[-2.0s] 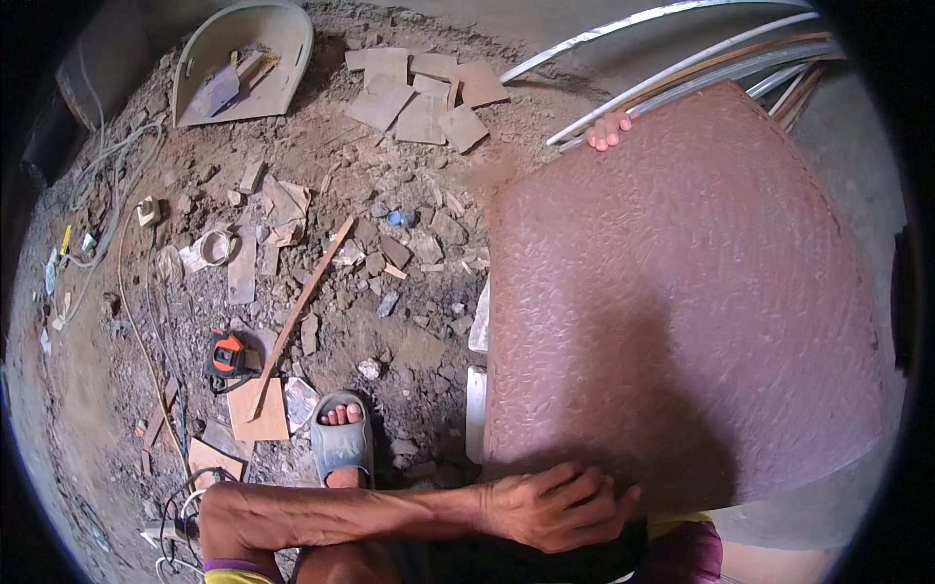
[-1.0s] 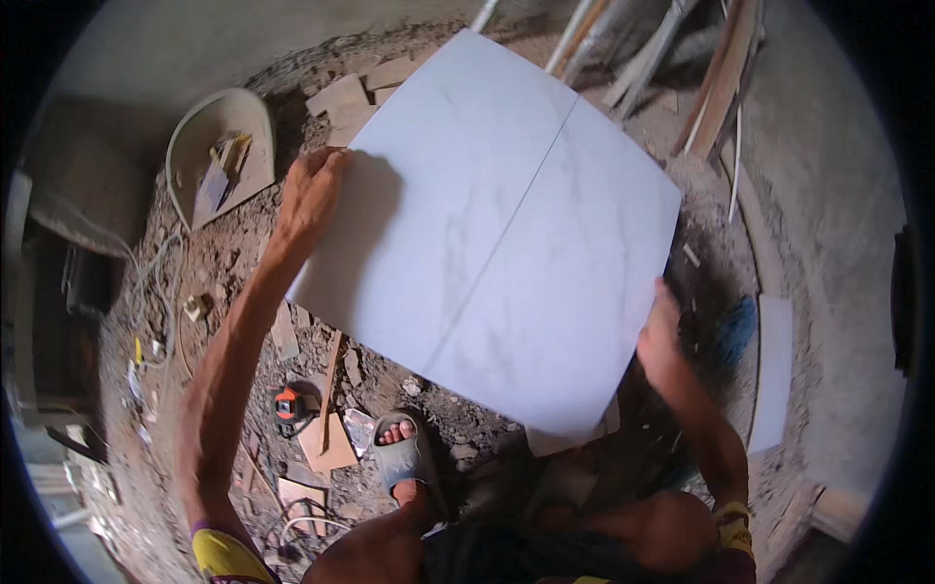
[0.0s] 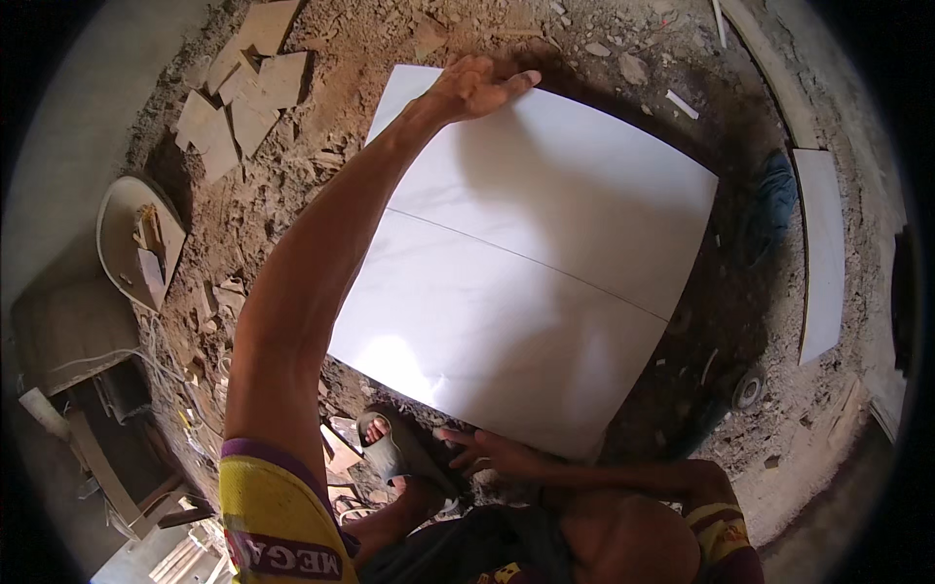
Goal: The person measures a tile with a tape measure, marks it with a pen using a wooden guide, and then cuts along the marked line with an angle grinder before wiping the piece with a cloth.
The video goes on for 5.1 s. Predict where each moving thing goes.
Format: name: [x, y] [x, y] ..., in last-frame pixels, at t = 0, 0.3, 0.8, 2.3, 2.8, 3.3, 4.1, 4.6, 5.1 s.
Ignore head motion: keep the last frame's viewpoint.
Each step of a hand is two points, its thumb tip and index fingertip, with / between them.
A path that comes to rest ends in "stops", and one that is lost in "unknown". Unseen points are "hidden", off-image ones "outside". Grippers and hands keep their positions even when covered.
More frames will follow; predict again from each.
large white marble-look tile with brown back: [519, 263] [528, 258] [496, 246] [511, 223] [513, 222] [502, 213] [506, 218] [495, 237] [495, 237]
left hand: [542, 84]/[511, 93] [537, 85]/[547, 67] [306, 343]/[308, 347] [332, 230]/[333, 232] [353, 280]/[383, 281] [353, 281]/[388, 297] [355, 287]/[387, 295] [481, 325]/[490, 309] [679, 390]/[696, 369]
right hand: [483, 431]/[457, 434] [462, 427]/[442, 423] [622, 117]/[630, 111] [658, 156]/[668, 162] [665, 181]/[676, 181] [521, 433]/[586, 385] [673, 433]/[707, 433] [697, 455]/[714, 426] [685, 490]/[654, 425]

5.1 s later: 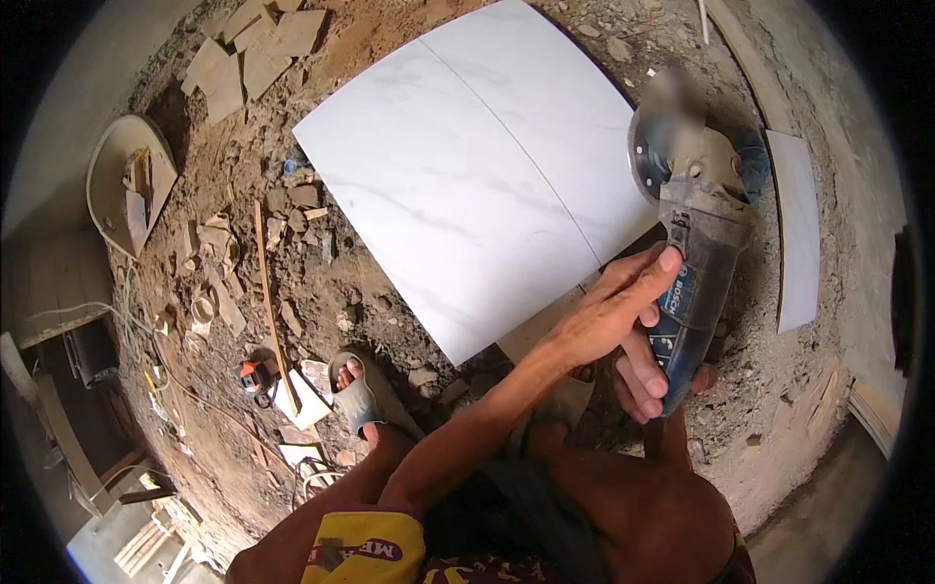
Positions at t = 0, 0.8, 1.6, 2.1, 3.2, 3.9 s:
blue corded angle grinder: [698, 255] [507, 139] [611, 202] [697, 240] [686, 112] [425, 50]
left hand: [673, 252]/[683, 267] [395, 197]/[423, 205] [613, 406]/[623, 361] [646, 487]/[649, 497] [694, 392]/[693, 437] [337, 195]/[333, 204]
right hand: [692, 387]/[651, 306] [527, 290]/[525, 246] [607, 278]/[620, 245] [667, 299]/[680, 281] [673, 216]/[687, 188] [438, 146]/[458, 122]

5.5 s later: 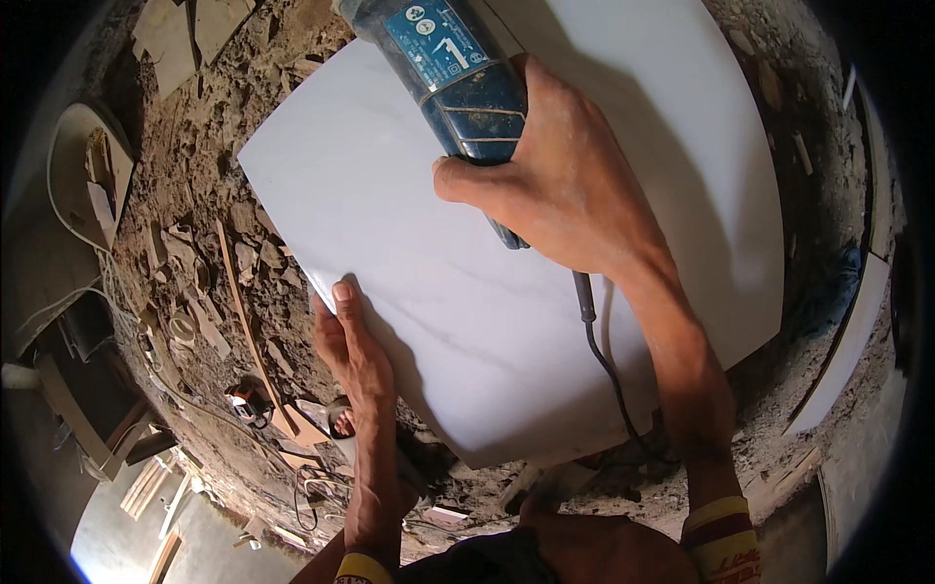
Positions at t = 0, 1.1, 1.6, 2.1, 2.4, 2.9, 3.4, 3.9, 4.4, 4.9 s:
blue corded angle grinder: [438, 51] [439, 43] [437, 42] [434, 35] [435, 40] [448, 58] [466, 78] [482, 100] [461, 73] [491, 104]
right hand: [459, 173]/[506, 129] [460, 165]/[506, 125] [463, 165]/[506, 126] [457, 158]/[507, 127] [461, 168]/[511, 139] [467, 193]/[512, 150] [483, 215]/[522, 168] [496, 236]/[536, 189] [467, 209]/[526, 197] [504, 247]/[540, 204]

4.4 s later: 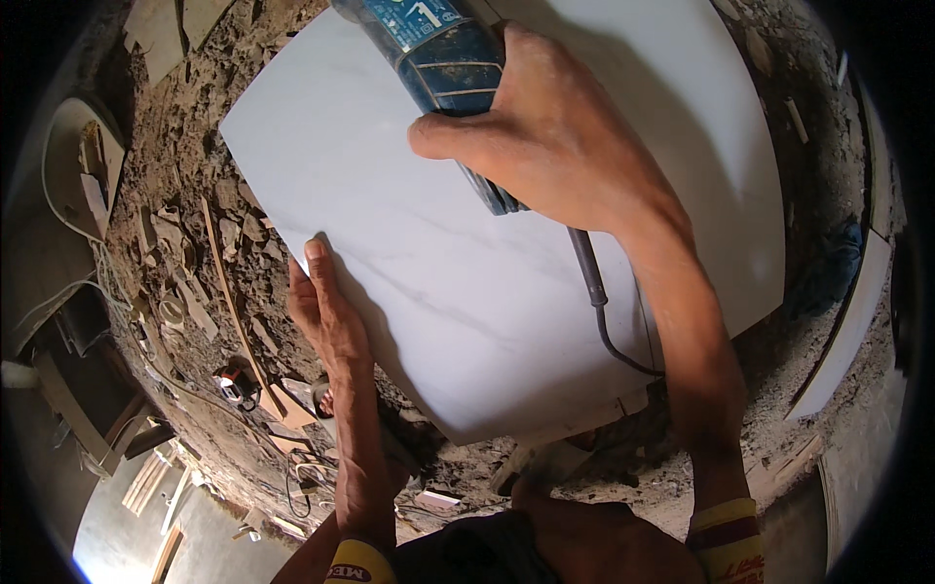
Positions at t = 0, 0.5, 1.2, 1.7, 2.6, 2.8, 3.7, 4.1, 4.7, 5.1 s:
large white marble-look tile with brown back: [475, 219] [474, 227] [459, 235] [457, 228] [473, 225] [477, 226] [485, 238] [486, 240] [492, 247] [495, 248]
blue corded angle grinder: [416, 18] [451, 46] [474, 81] [492, 107] [517, 151] [526, 161] [553, 220] [565, 244] [580, 274] [587, 291]
right hand: [427, 148]/[491, 136] [470, 189]/[510, 147] [489, 222]/[531, 169] [504, 248]/[542, 182] [534, 291]/[566, 222] [542, 300]/[573, 232] [560, 347]/[588, 272] [564, 366]/[593, 292] [576, 388]/[601, 321] [579, 401]/[606, 334]

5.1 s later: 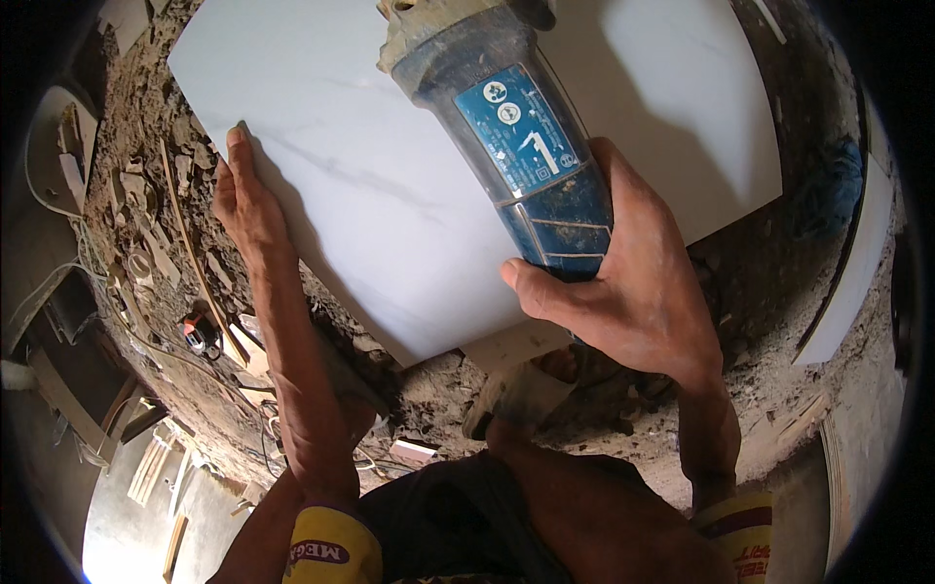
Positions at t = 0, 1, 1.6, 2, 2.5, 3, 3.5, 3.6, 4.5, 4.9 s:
large white marble-look tile with brown back: [435, 139] [422, 142] [425, 133] [434, 130] [446, 127] [449, 124] [462, 128] [462, 129] [475, 125] [477, 123]
blue corded angle grinder: [511, 124] [537, 171] [550, 201] [560, 216] [569, 233] [576, 249] [586, 267] [587, 270] [596, 297] [601, 312]
right hand: [522, 271]/[552, 186] [550, 317]/[580, 238] [560, 347]/[591, 264] [565, 358]/[595, 276] [575, 372]/[601, 290] [579, 381]/[608, 302] [584, 391]/[618, 308] [585, 395]/[618, 313] [589, 413]/[624, 335] [591, 418]/[627, 349]

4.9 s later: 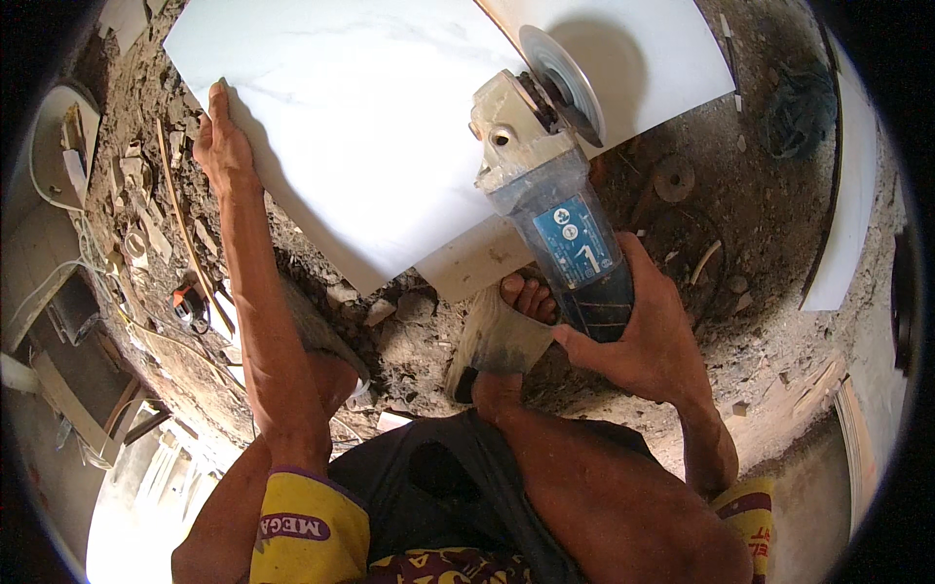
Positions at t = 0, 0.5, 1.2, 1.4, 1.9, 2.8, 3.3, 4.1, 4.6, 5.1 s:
large white marble-look tile with brown back: [431, 73] [435, 74] [437, 75] [434, 74] [433, 67] [336, 59] [361, 42] stops
blue corded angle grinder: [555, 207] [563, 221] [577, 243] [578, 248] [589, 262] outside outside outside outside outside
right hand: [562, 329]/[594, 252] [571, 344]/[600, 265] [581, 359]/[611, 283] [580, 364]/[611, 289] [590, 375]/[630, 293] [310, 25]/outside outside outside outside outside

